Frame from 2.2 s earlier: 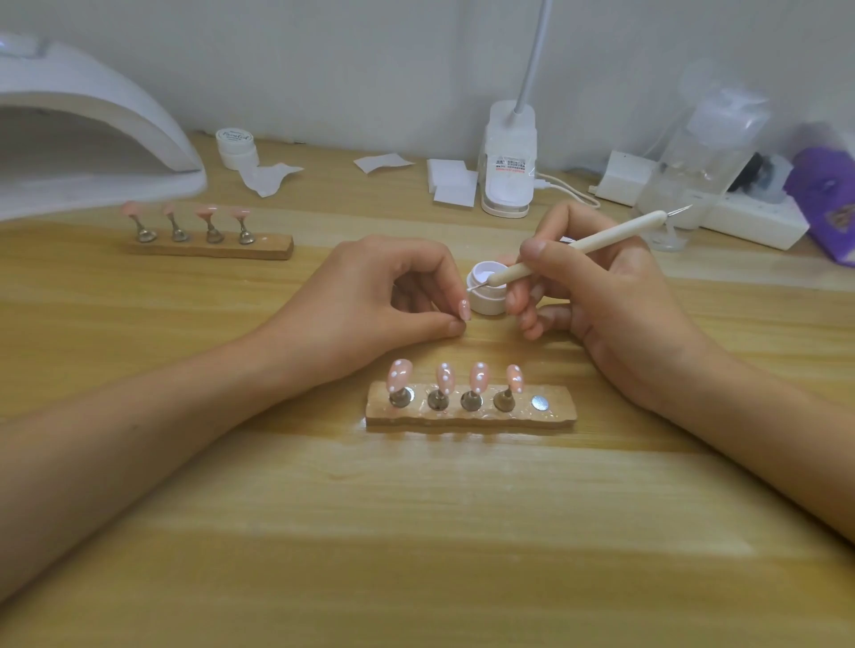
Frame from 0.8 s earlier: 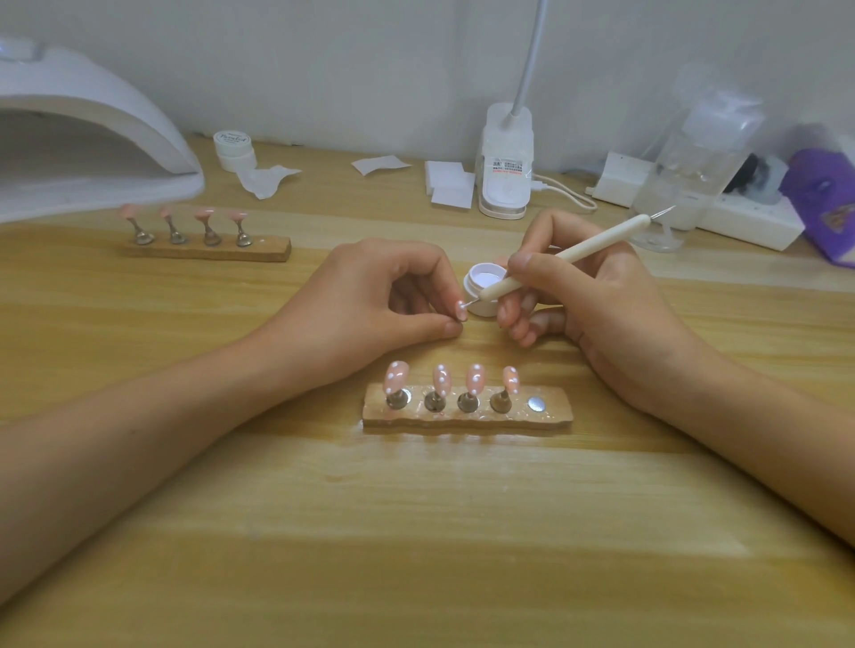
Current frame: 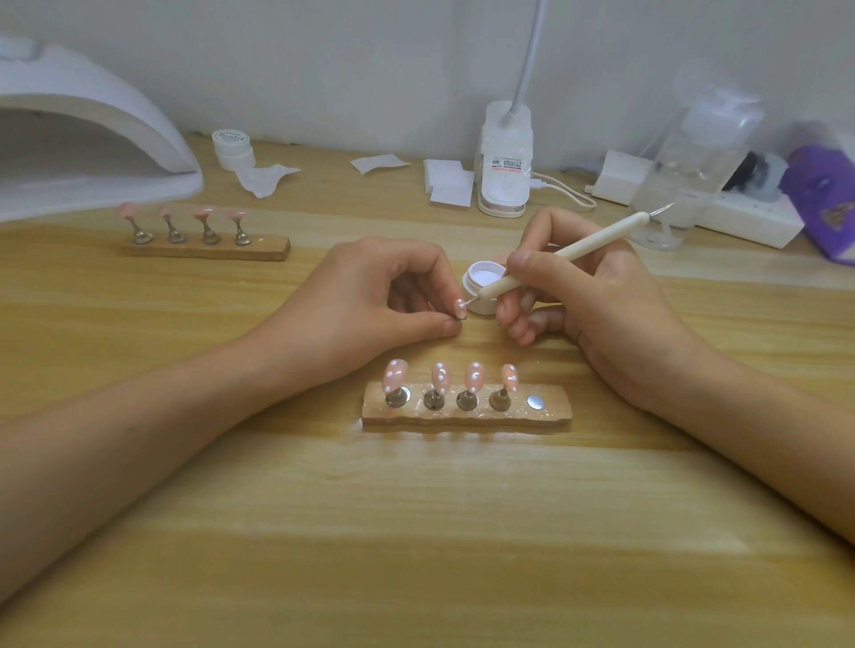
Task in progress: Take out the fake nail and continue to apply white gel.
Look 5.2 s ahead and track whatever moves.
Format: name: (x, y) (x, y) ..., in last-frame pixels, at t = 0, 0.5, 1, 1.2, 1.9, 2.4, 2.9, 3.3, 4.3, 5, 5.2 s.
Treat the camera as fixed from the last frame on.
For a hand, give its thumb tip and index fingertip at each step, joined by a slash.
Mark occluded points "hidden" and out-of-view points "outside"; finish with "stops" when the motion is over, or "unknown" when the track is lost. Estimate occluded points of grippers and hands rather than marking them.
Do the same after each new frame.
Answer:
white dotting tool: (566, 254) (587, 240) (590, 221) (574, 229) (625, 191) (610, 192) (594, 230) (573, 241) (572, 244) (586, 237) (579, 244)
right hand: (502, 258)/(526, 277) (524, 233)/(545, 256) (529, 207)/(561, 236) (510, 224)/(544, 249) (541, 192)/(572, 210) (537, 191)/(570, 219) (518, 238)/(542, 259) (499, 254)/(525, 276) (497, 254)/(521, 275) (513, 245)/(528, 268) (505, 260)/(517, 275)

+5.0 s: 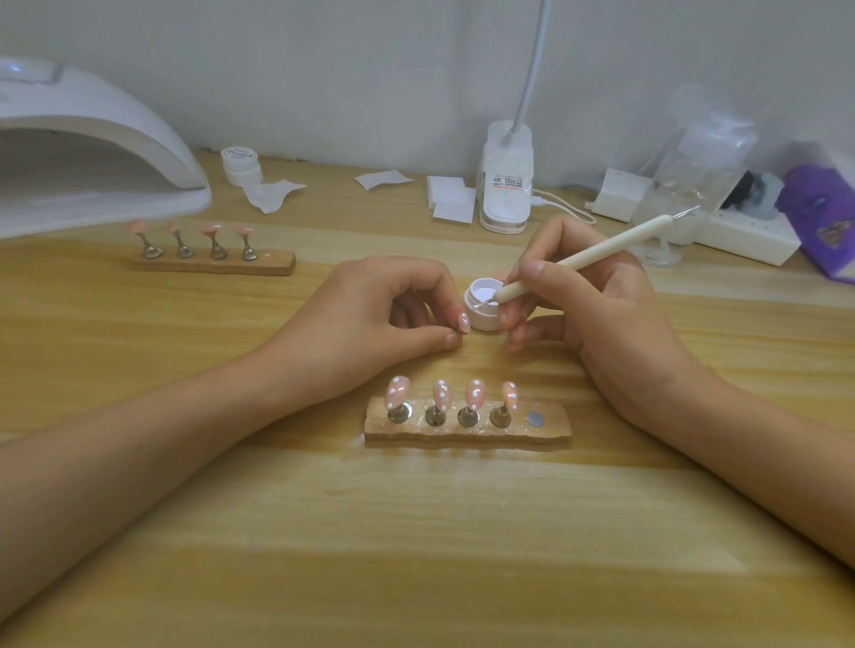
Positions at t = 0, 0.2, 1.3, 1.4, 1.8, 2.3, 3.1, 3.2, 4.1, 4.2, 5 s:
white dotting tool: (585, 258) (578, 264) (565, 270) (565, 270) (576, 265) stops
right hand: (514, 264)/(529, 286) (506, 279)/(517, 293) (491, 288)/(508, 303) (491, 289)/(505, 303) (504, 281)/(515, 296) (501, 282)/(512, 297) (501, 284)/(511, 299) (504, 281)/(514, 296) (499, 282)/(512, 295) (496, 281)/(509, 298) (503, 276)/(514, 295)

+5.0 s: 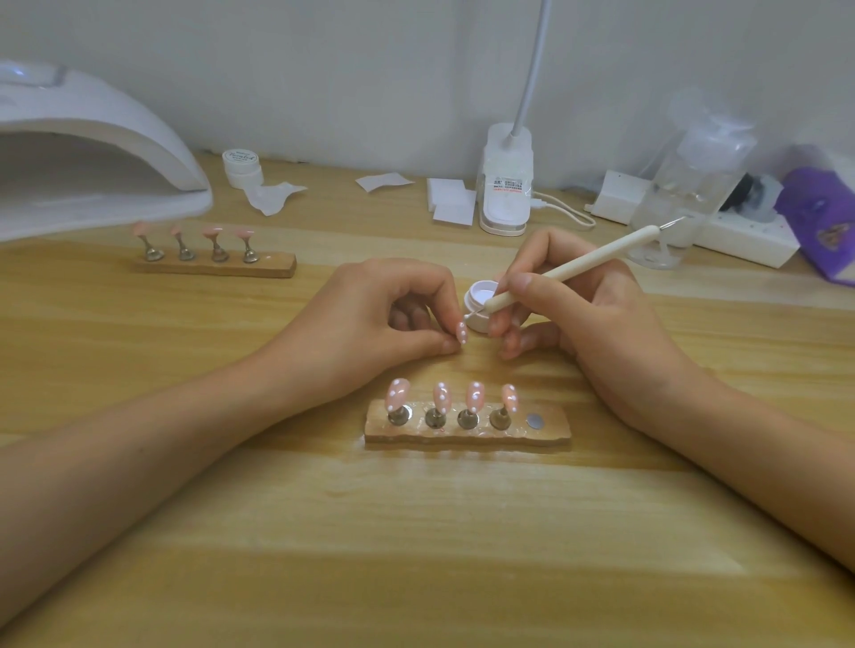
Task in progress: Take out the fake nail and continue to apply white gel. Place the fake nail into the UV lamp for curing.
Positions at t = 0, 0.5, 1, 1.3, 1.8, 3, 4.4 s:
white dotting tool: (573, 269) (602, 251) (567, 254) (543, 264) (635, 381) (429, 260) outside
dotted pink fake nail on metal stand: (462, 331) (461, 332) (459, 293) (466, 282) (546, 394) (539, 401) outside
wooden holder with dotted nails: (468, 425) (468, 425) (468, 425) (468, 425) (468, 425) (468, 425) outside
left hand: (458, 350)/(460, 343) (460, 348)/(457, 340) (471, 319)/(455, 293) (463, 311)/(448, 287) (424, 226)/(446, 281) (408, 212)/(412, 236) outside
right hand: (503, 279)/(514, 298) (525, 250)/(534, 262) (486, 276)/(482, 274) (462, 302)/(462, 296) (541, 411)/(548, 410) (451, 243)/(411, 225) outside

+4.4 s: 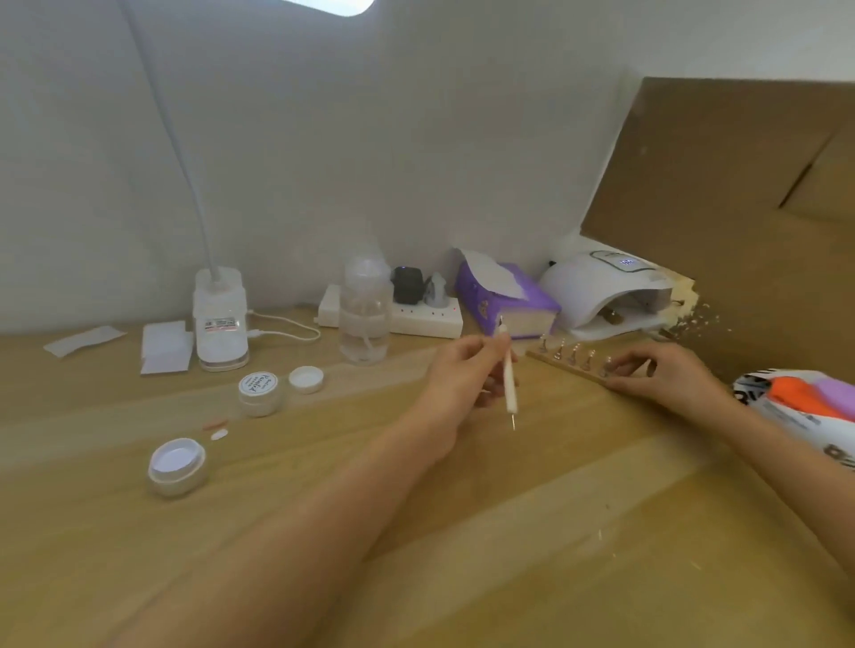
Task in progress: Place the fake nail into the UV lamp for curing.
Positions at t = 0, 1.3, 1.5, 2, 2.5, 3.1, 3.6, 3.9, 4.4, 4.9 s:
wooden holder with dotted nails: (574, 367) (569, 352) (569, 352) (569, 352) (569, 352) (569, 352) (604, 352) (624, 336) (619, 317) (615, 317)
wooden holder with fake nails: (611, 315) (630, 329) (653, 345) (657, 325) (648, 328) (658, 331) stops
right hand: (602, 386)/(603, 373) (629, 347)/(612, 339) (648, 366)/(630, 350) (638, 342)/(623, 340) (644, 355)/(618, 338) (655, 366)/(635, 352) (649, 373)/(644, 361) (662, 360)/(676, 365) (622, 329)/(634, 321) (618, 267)/(613, 253)

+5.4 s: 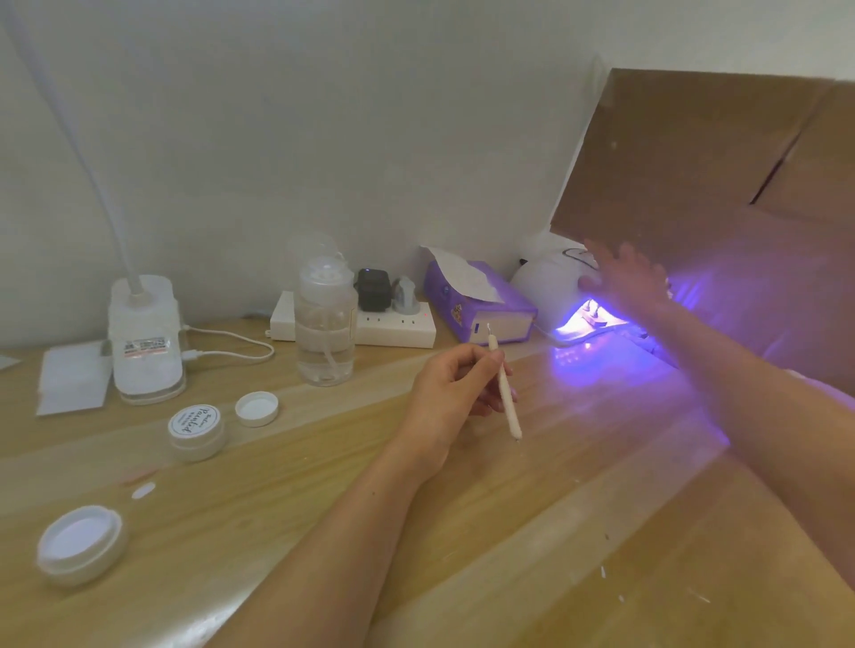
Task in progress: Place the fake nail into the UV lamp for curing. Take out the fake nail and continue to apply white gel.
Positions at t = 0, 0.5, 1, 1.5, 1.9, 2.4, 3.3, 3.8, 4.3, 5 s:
white dotting tool: (504, 386) (533, 361) (272, 500) outside outside (204, 594) (214, 404) (175, 446) (169, 450) (163, 455)
left hand: (499, 353)/(509, 373) (501, 313)/(518, 330) (131, 492)/(222, 443) outside outside outside outside outside outside outside
right hand: (586, 281)/(590, 247) (498, 394)/(493, 353) (175, 467)/(154, 443) outside outside outside/(126, 625) (159, 405)/(102, 435) (107, 463)/(136, 486) (107, 465)/(134, 486) (97, 477)/(124, 492)

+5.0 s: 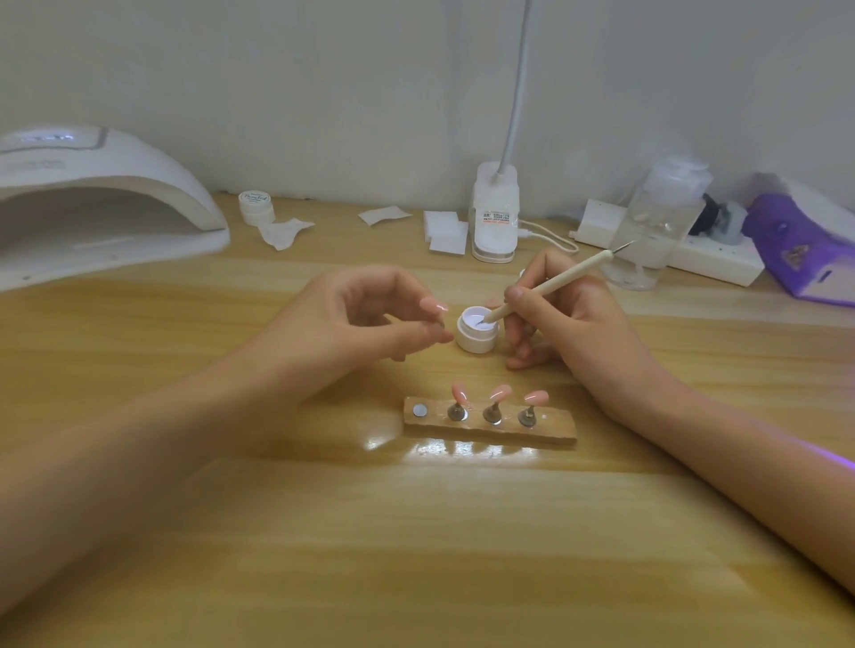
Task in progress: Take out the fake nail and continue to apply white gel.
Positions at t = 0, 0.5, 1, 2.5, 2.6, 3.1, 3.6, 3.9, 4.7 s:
white dotting tool: (552, 285) (581, 270) (579, 270) (543, 305) (543, 305) (543, 305) (550, 302) (552, 301) (568, 292)
plain pink fake nail on metal stand: (433, 307) (452, 333) (454, 345) (451, 351) stops
left hand: (450, 336)/(444, 324) (452, 349)/(457, 347) (454, 360)/(456, 352) (455, 369)/(453, 361) stops
right hand: (505, 287)/(521, 302) (527, 263)/(545, 286) (536, 261)/(546, 281) (490, 306)/(509, 322) (489, 306)/(509, 322) (490, 307)/(507, 324) (497, 300)/(514, 320) (499, 298)/(516, 318) (513, 284)/(528, 303)

